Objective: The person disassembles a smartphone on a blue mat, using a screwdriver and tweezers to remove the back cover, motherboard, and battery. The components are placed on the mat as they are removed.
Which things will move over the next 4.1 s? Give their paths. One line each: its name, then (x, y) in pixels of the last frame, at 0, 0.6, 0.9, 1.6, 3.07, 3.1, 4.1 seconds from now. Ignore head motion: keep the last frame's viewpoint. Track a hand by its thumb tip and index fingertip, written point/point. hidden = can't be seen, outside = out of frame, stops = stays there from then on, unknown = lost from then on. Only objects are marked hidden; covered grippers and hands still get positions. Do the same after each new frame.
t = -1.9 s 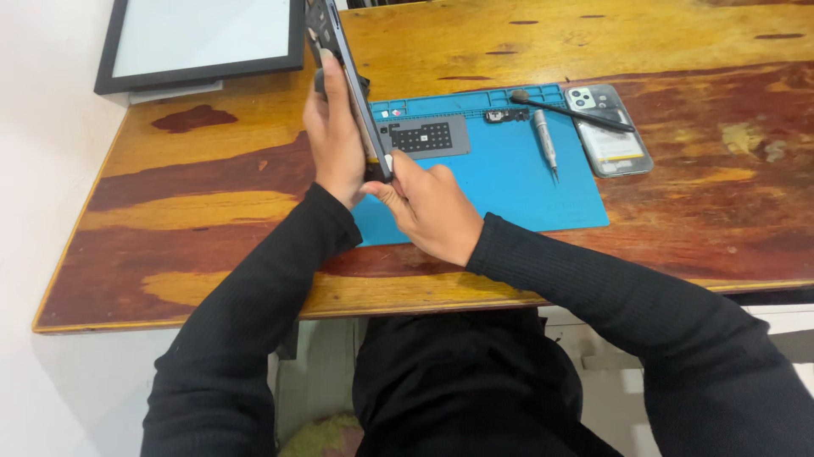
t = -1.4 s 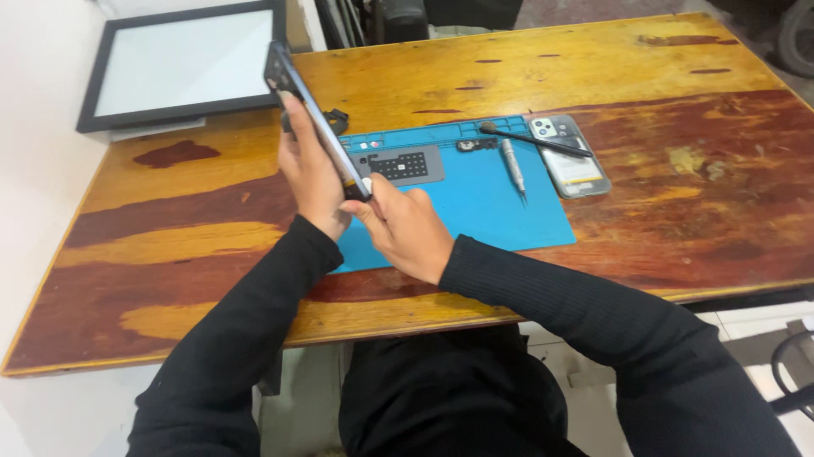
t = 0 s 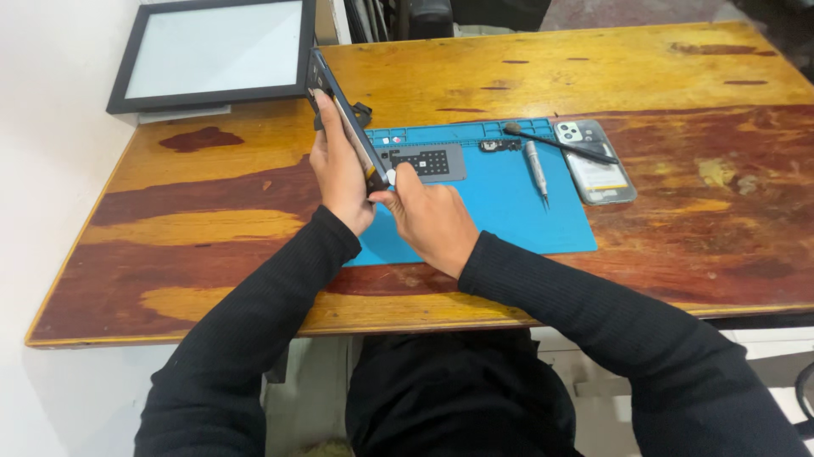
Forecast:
smartphone body with white battery: (348, 121) (355, 121) (337, 117) (340, 146) (375, 158) (376, 158) (398, 154)
black plastic phone midframe: (343, 121) (354, 121) (343, 117) (351, 145) (392, 156) (392, 156) (440, 166)
left hand: (321, 99)/(359, 112) (334, 95)/(360, 104) (331, 97)/(353, 88) (321, 98)/(348, 121) (365, 122)/(373, 123) (368, 122)/(375, 124) (443, 180)/(405, 110)
right hand: (373, 196)/(401, 185) (370, 197)/(403, 181) (405, 186)/(426, 146) (398, 208)/(389, 179) (409, 190)/(412, 166) (409, 189)/(412, 166) (437, 154)/(437, 141)

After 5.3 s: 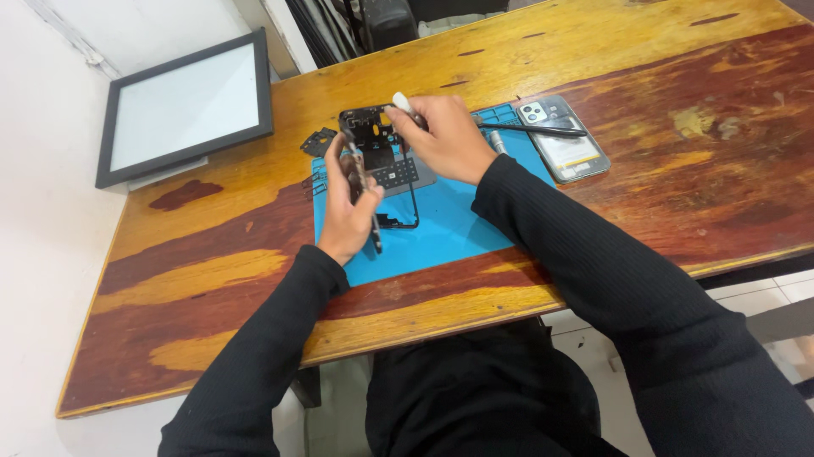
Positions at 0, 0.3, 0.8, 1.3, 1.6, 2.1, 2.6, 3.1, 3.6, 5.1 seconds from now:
smartphone body with white battery: (362, 188) (349, 177) (345, 198) (349, 252) (360, 248) (364, 248) (364, 248) (364, 241) (363, 246) (359, 247)
black plastic phone midframe: (385, 165) (388, 158) (465, 146) (401, 159) (366, 175) stops
flat metal pry tool: (410, 110) (418, 98) (476, 72) (451, 112) (434, 138) (403, 187) (442, 174) (452, 197) (496, 153) (477, 172)
black cleaning brush: (529, 128) (529, 128) (529, 128) (529, 128) (529, 128) (529, 128) (529, 128) (529, 128) (495, 129) (464, 192)
phone motherboard: hidden (333, 137) (356, 164) (388, 237) (395, 233) (400, 238) (400, 238) (393, 225) (398, 236) (393, 236)
left hand: (376, 189)/(346, 134) (341, 167)/(366, 148) (345, 171)/(356, 175) (363, 277)/(374, 227) (370, 282)/(377, 211) (364, 284)/(380, 212) (368, 275)/(376, 209) (370, 267)/(373, 207) (374, 271)/(386, 212) (386, 270)/(384, 217)
right hand: (391, 113)/(410, 133) (402, 96)/(416, 122) (460, 75)/(475, 96) (354, 132)/(370, 131) (323, 153)/(329, 134) (404, 190)/(404, 191) (455, 158)/(457, 154) (459, 197)/(457, 192) (494, 159)/(522, 144) (471, 190)/(488, 195)

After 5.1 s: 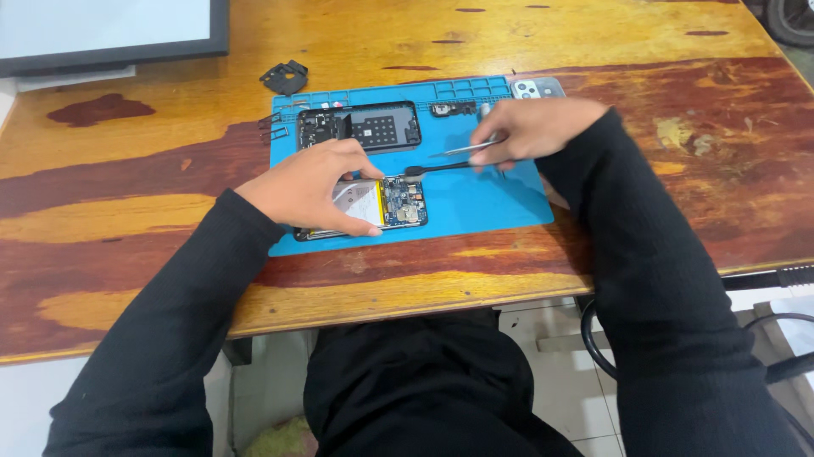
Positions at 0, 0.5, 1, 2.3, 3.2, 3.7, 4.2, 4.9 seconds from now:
flat metal pry tool: (481, 146) (489, 147) (470, 154) (492, 153) (458, 158) (447, 167) (464, 154) (457, 148)
black cleaning brush: (460, 165) (470, 172) (445, 183) (473, 181) (433, 182) (422, 184) (438, 174) (430, 167)
left hand: (373, 236)/(375, 178) (372, 238)/(372, 179) (371, 237)/(372, 181) (360, 237)/(361, 178) (362, 237)/(362, 179) (362, 241)/(361, 180) stops
right hand: (472, 164)/(486, 172) (477, 169)/(490, 175) (457, 181)/(466, 188) (479, 181)/(488, 181) (448, 181)/(466, 186) (437, 186)/(454, 181) (446, 176)/(475, 173) (443, 165)/(470, 165)

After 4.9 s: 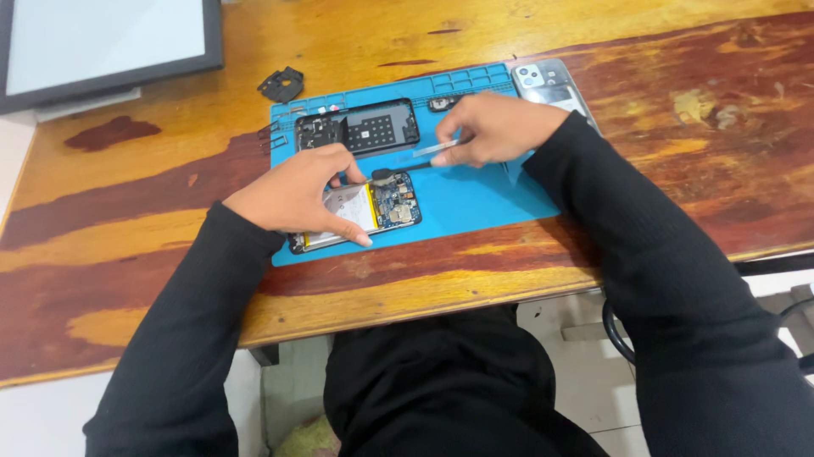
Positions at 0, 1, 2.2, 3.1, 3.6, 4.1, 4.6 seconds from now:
flat metal pry tool: (453, 143) (472, 137) (463, 118) (430, 197) stops
black cleaning brush: (427, 165) (459, 171) (463, 136) (469, 130) stops
left hand: (363, 250)/(357, 188) (367, 247)/(357, 188) (401, 238)/(398, 185) (378, 251)/(373, 217) (377, 253)/(371, 223) stops
right hand: (440, 162)/(468, 160) (465, 173)/(497, 171) (441, 129)/(470, 127) (428, 205)/(441, 204) (424, 205)/(439, 205) stops

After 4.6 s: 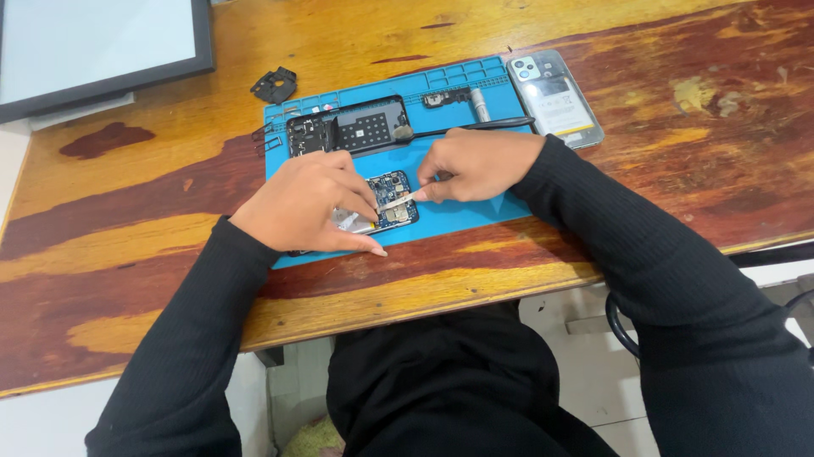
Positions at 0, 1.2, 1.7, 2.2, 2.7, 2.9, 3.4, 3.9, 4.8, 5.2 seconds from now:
flat metal pry tool: (425, 192) (422, 177) (444, 153) (441, 146) (426, 147) (435, 140) (427, 150) (417, 163) (386, 160) (409, 156)
right hand: (418, 199)/(435, 201) (411, 187)/(427, 185) (436, 164)/(456, 162) (434, 154)/(451, 151) (432, 149)/(396, 141) (420, 157)/(405, 152) (412, 171)/(426, 197) (411, 184)/(440, 204) (377, 177)/(398, 194) (398, 175)/(415, 196)

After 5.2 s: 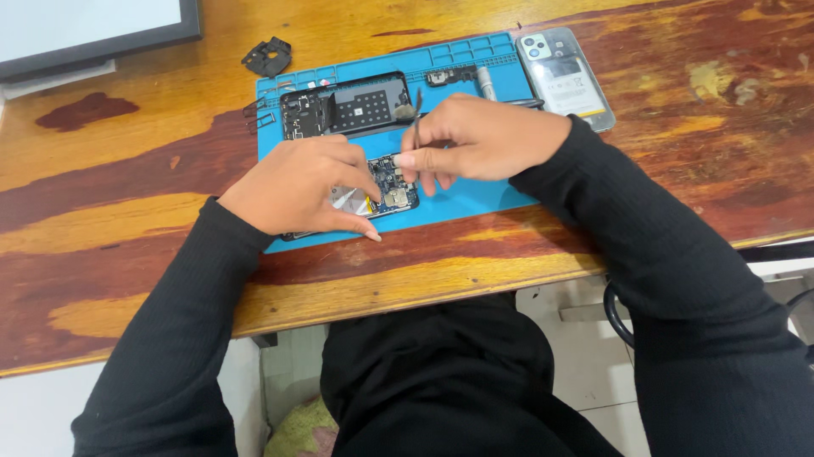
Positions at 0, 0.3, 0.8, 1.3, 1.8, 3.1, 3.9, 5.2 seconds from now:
flat metal pry tool: (416, 140) (427, 129) (430, 118) (427, 120) (458, 107) (481, 202) (473, 213) (468, 194)
left hand: (372, 240)/(370, 200) (372, 240)/(370, 199) (388, 228)/(368, 199) (397, 216)/(385, 147) (396, 188)/(403, 151) (385, 172)/(386, 151) (382, 174)/(379, 154) (382, 177)/(378, 151)
right hand: (404, 159)/(421, 182) (408, 149)/(423, 178) (413, 128)/(422, 168) (414, 131)/(416, 164) (440, 133)/(432, 149) (474, 198)/(436, 201) (450, 214)/(441, 207) (442, 198)/(436, 194)

